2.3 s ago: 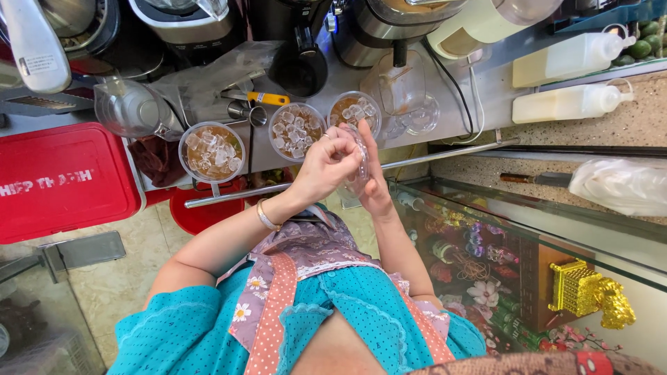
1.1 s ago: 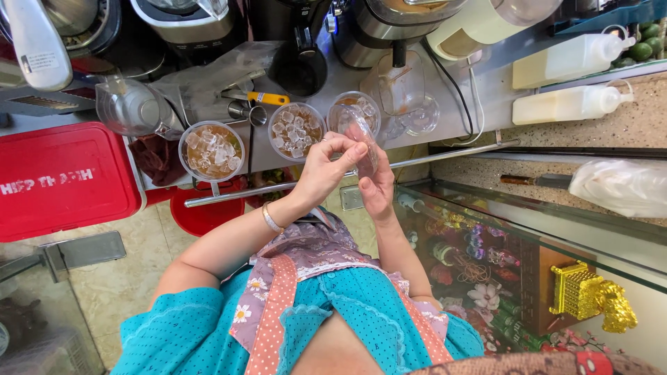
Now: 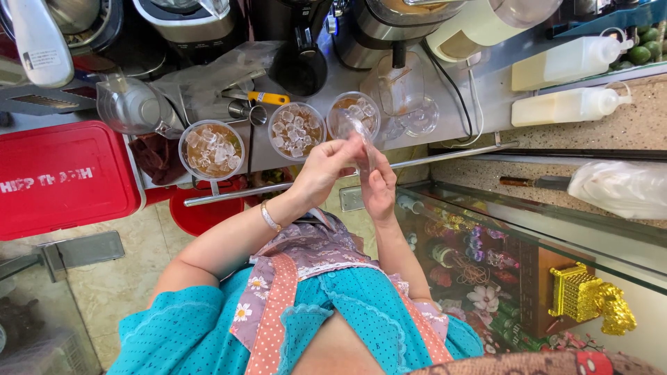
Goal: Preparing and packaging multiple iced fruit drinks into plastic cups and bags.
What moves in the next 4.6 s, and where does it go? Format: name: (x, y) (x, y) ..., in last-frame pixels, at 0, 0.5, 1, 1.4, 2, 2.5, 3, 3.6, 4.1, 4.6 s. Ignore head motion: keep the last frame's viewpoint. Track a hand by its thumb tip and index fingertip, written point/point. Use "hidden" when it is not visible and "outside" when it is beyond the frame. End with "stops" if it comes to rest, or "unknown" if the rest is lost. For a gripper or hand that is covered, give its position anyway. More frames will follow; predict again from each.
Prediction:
clear plastic cup lid: (359, 145) (381, 141) (374, 160) (371, 160) (355, 155) (369, 146) (354, 117) stops
clear plastic cup lid: (355, 145) (378, 141) (372, 159) (368, 160) (352, 155) (339, 160) (266, 150) (272, 140) (274, 137) (295, 131)
left hand: (354, 144)/(359, 152) (377, 195)/(375, 183) (378, 173)/(371, 164) (374, 170)/(370, 165) (358, 177)/(353, 177) (312, 172)/(308, 174) (256, 167)/(255, 171) (263, 160)/(262, 163) (262, 155)/(262, 157) (276, 150)/(274, 152)
right hand: (375, 175)/(366, 144) (406, 182)/(394, 112) (378, 204)/(380, 120) (371, 205)/(376, 121) (363, 188)/(352, 126) (367, 175)/(371, 118) (328, 129)/(349, 94) (330, 123)/(346, 88) (327, 119)/(347, 84) (341, 133)/(353, 111)

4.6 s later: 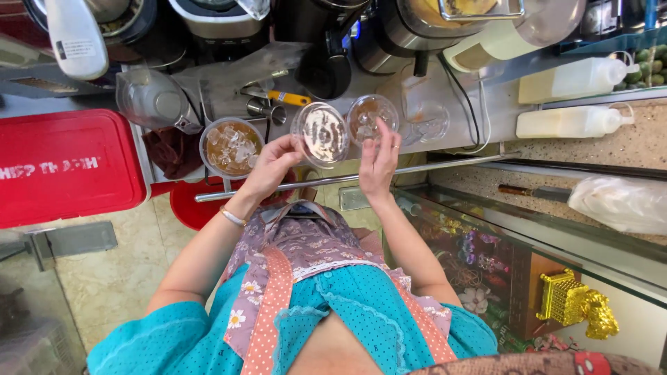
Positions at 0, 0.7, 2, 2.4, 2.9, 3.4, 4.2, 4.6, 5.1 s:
clear plastic cup lid: (429, 122) (429, 122) (429, 122) (438, 126) (434, 130) (452, 153) (383, 167) (369, 170) (372, 175)
clear plastic cup lid: (429, 122) (429, 122) (429, 122) (438, 126) (434, 130) (450, 152) (381, 167) (366, 170) (369, 176)
left hand: (300, 152)/(298, 155) (301, 135)/(306, 104) (336, 152)/(332, 114) (349, 149)/(350, 118) (350, 156)/(349, 116) (352, 151)/(343, 112) (351, 156)/(341, 131) (372, 184)/(368, 178) (373, 185)/(373, 183)
right hand: (362, 139)/(375, 118) (340, 138)/(348, 116) (349, 144)/(358, 121) (432, 133)/(458, 114) (421, 138)/(447, 112) (440, 160)/(477, 139) (407, 187)/(390, 132) (368, 219)/(380, 139) (371, 222)/(384, 142)

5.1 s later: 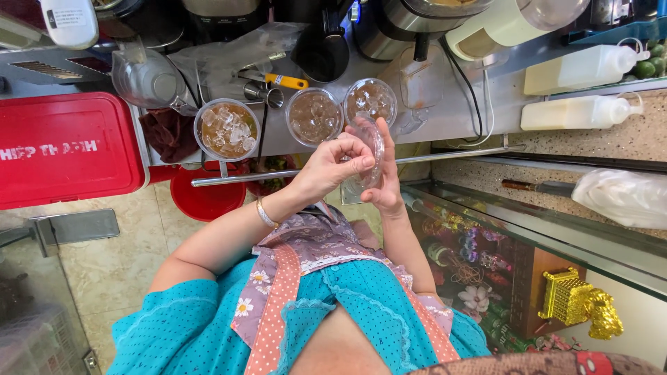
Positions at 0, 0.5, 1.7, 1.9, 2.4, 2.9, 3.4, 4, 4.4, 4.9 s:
right hand: (364, 199)/(381, 120) (360, 202)/(383, 122) (378, 213)/(382, 125) (375, 214)/(382, 125) (377, 211)/(384, 125) (376, 211)/(384, 124) (358, 209)/(377, 125) (374, 210)/(385, 118) (376, 209)/(387, 121) (368, 207)/(383, 120)

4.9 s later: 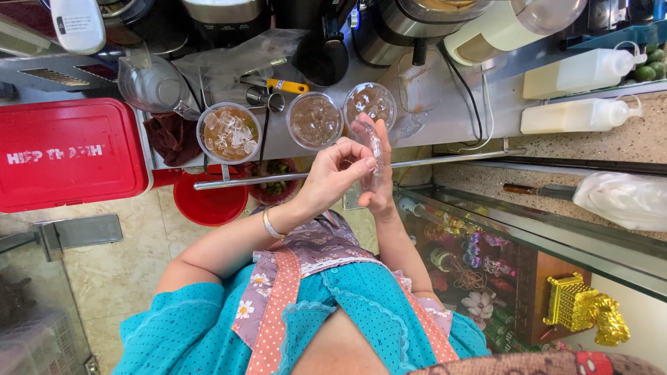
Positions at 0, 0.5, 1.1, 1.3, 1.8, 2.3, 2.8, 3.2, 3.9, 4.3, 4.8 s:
clear plastic cup lid: (370, 156) (298, 159) (227, 135) (228, 131) stops
clear plastic cup lid: (367, 156) (291, 160) (157, 178) (161, 179) (166, 172) (164, 170) (193, 165) hidden hidden hidden hidden
left hand: (370, 163)/(371, 163) (292, 161)/(293, 167) (153, 201)/(153, 204) (155, 200)/(154, 202) (165, 192)/(167, 193) (164, 192)/(166, 193) (145, 177)/(147, 173) outside outside outside outside
right hand: (366, 208)/(380, 123) (314, 175)/(289, 125) (206, 172)/(205, 116) (195, 158)/(195, 109) (198, 157)/(196, 110) (203, 156)/(195, 111) (209, 142)/(203, 107) (16, 112)/(14, 39) outside outside outside

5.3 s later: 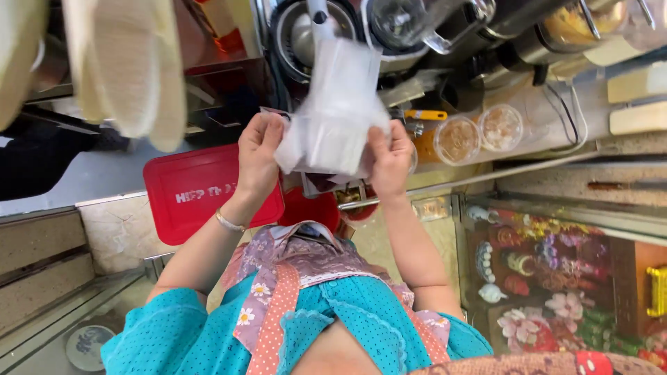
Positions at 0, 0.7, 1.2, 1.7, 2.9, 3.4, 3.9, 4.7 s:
clear plastic cup lid: (457, 140) (457, 140) (457, 140) (457, 140) (457, 140) (457, 140) (459, 137) (522, 146)
plastic cup of iced drink: (450, 142) (450, 142) (450, 142) (450, 142) (450, 142) (450, 142) (453, 139) (500, 152)
thin translucent plastic bag: (336, 115) (448, 204) (467, 193) (506, 215) (498, 196) (468, 202) (431, 202) (434, 170)
thin translucent plastic bag: (336, 115) (456, 200) (537, 235) (518, 225) (500, 227) (513, 235) (513, 157) (565, 157)
thin translucent plastic bag: (336, 115) (456, 200) (537, 235) (518, 225) (500, 227) (513, 235) (513, 157) (565, 157)
left hand: (277, 123)/(285, 126) (471, 183)/(473, 183) (442, 221)/(441, 219) (489, 202)/(480, 196) (473, 201)/(461, 199) (436, 207)/(436, 206) (415, 224)/(420, 212) (440, 183)/(426, 150)
right hand: (374, 133)/(372, 131) (449, 210)/(476, 175) (510, 214)/(556, 200) (523, 200)/(514, 198) (527, 180)/(515, 184) (492, 202)/(491, 208) (445, 167)/(460, 119) (493, 176)/(510, 128)

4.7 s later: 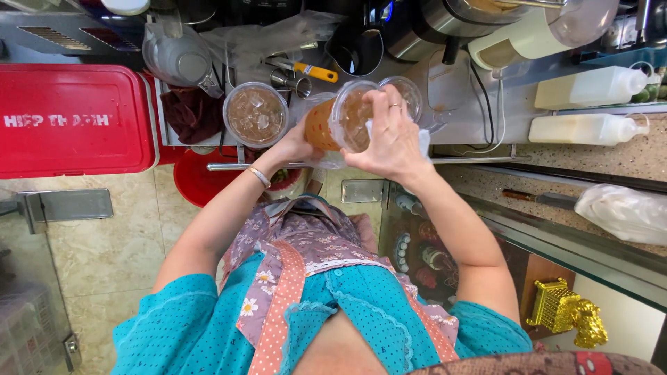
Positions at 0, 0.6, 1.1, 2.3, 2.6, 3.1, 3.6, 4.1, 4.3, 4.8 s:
clear plastic cup lid: (364, 118) (338, 127) (349, 114) stops
thin translucent plastic bag: (319, 141) (327, 150) (340, 135) (326, 102) stops
thin translucent plastic bag: (421, 144) (356, 191) (358, 184) (417, 176) (389, 190) (396, 172) (424, 204) (397, 185) (403, 187) (410, 186)
thin translucent plastic bag: (421, 144) (356, 191) (358, 184) (417, 176) (406, 188) (468, 201) (444, 232) (422, 212) (415, 206) (454, 216)
left hand: (322, 156)/(318, 116) (304, 157)/(301, 113) (311, 143)/(320, 95) (405, 159)/(404, 138) (399, 169)/(395, 171) (389, 148)/(387, 151) (414, 189)/(420, 172) (422, 169)/(415, 167) (393, 164)/(379, 163) (380, 163)/(383, 159)
right hand: (347, 153)/(366, 96) (361, 144)/(375, 131) (374, 135)/(372, 138) (491, 142)/(454, 136) (465, 166)/(458, 165) (495, 189)/(491, 185) (437, 205)/(437, 205) (411, 178)/(410, 179) (443, 175)/(438, 179) (433, 191)/(437, 179)

